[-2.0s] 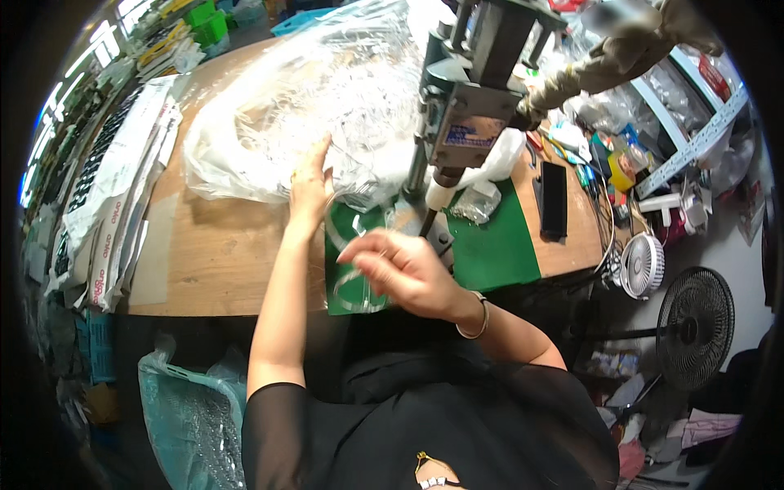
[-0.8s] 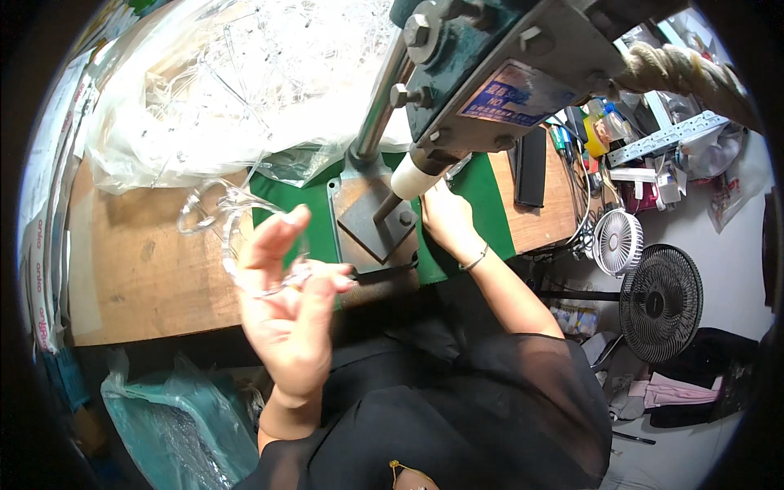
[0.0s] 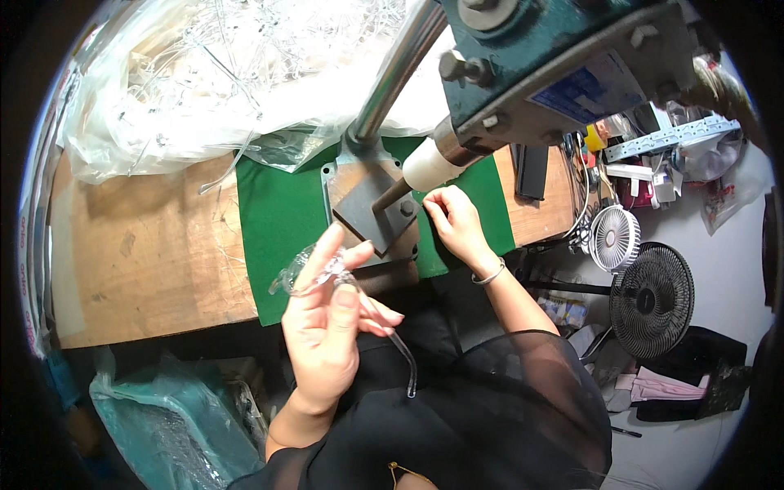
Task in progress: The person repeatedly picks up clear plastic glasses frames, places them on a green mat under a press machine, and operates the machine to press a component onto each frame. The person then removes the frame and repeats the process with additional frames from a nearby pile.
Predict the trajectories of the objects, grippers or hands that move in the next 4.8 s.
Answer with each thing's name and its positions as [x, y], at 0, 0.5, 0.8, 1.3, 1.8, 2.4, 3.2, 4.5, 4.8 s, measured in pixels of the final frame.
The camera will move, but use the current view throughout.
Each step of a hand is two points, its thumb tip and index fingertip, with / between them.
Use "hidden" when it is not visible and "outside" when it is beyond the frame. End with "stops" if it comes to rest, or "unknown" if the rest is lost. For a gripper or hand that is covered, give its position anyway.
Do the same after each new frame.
clear plastic glasses frame: [321, 272] [340, 260] [342, 263] [350, 270] [360, 270] [388, 164] [352, 178] [355, 279] [361, 288]
cloth-wrapped press lever: [725, 96] [725, 96] [725, 96] [725, 96] [725, 96] [725, 96] [740, 129] [727, 95] [727, 95]
left hand: [341, 283]/[326, 230] [406, 307]/[365, 229] [405, 320]/[375, 238] [418, 331]/[390, 245] [427, 329]/[398, 242] [467, 202]/[408, 129] [443, 225]/[384, 133] [410, 289]/[385, 225] [418, 300]/[399, 232]
right hand: [429, 203]/[432, 202] [426, 204]/[432, 201] [394, 288]/[404, 275] [404, 295]/[411, 285] [411, 287]/[415, 280] [756, 211]/[741, 132] unknown

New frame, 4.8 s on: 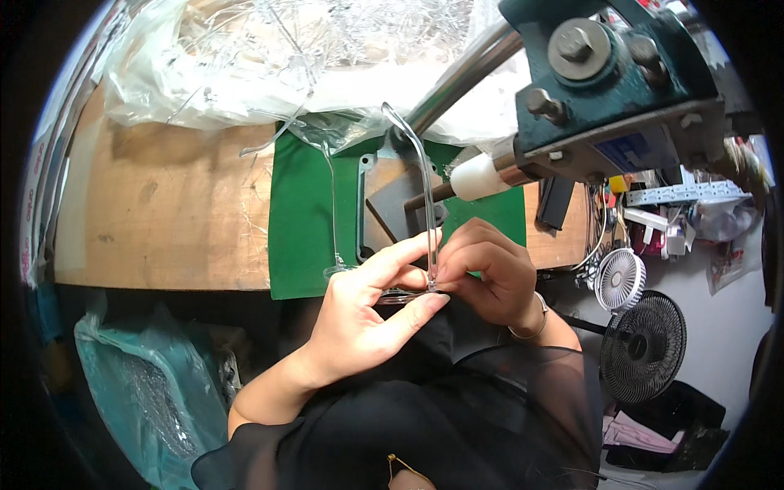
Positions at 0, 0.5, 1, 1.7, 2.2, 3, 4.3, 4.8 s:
clear plastic glasses frame: [386, 279] [391, 276] [389, 278] [441, 197] [445, 179] [223, 258] [178, 244] [178, 244]
clear plastic glasses frame: hidden hidden hidden hidden hidden hidden [97, 128] [276, 181]
cloth-wrapped press lever: [747, 165] [747, 165] [747, 165] hidden [704, 298] [743, 162] stops
left hand: [438, 301]/[432, 233] [441, 302]/[434, 231] [444, 306]/[437, 235] [497, 215]/[479, 150] [503, 199]/[481, 146] [283, 295]/[278, 274] [79, 146]/[107, 98] [246, 232]/[280, 166]

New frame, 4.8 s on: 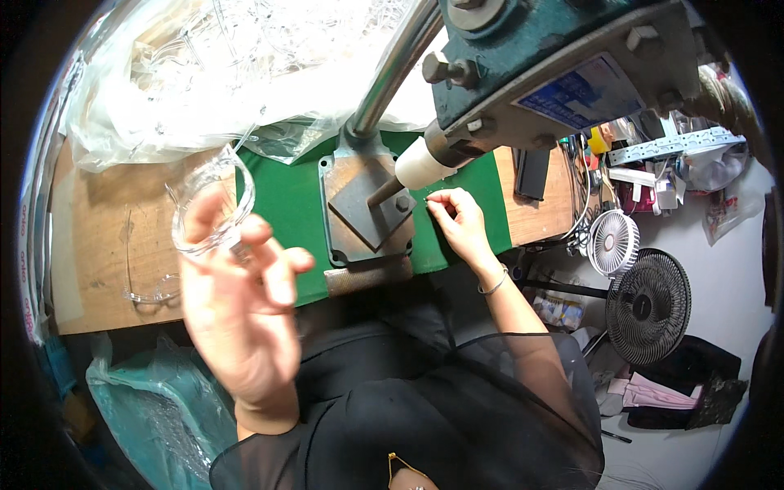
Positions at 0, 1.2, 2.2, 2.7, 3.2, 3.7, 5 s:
clear plastic glasses frame: [214, 208] [360, 259] [380, 170] [398, 165] [279, 167] [334, 253] [340, 284]
cloth-wrapped press lever: [725, 100] [725, 100] [725, 100] [711, 246] hidden hidden hidden
left hand: [192, 263]/[219, 191] [422, 319]/[401, 236] [463, 211]/[406, 126] [464, 181]/[406, 124] [332, 266]/[354, 211] [333, 241]/[348, 243] [413, 312]/[394, 241]
right hand: [430, 207]/[434, 204] [412, 292]/[419, 279] [742, 214]/[727, 151] [659, 442]/[693, 358] [580, 192]/[578, 158] [432, 200]/[438, 200] [406, 298]/[414, 282]

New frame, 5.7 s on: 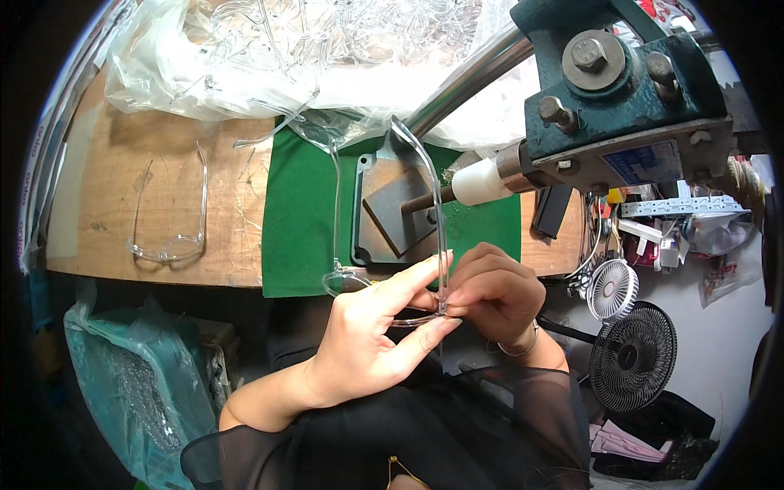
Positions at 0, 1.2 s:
clear plastic glasses frame: [382, 288] [439, 199]
left hand: [445, 325]/[440, 254] [503, 216]/[480, 150]

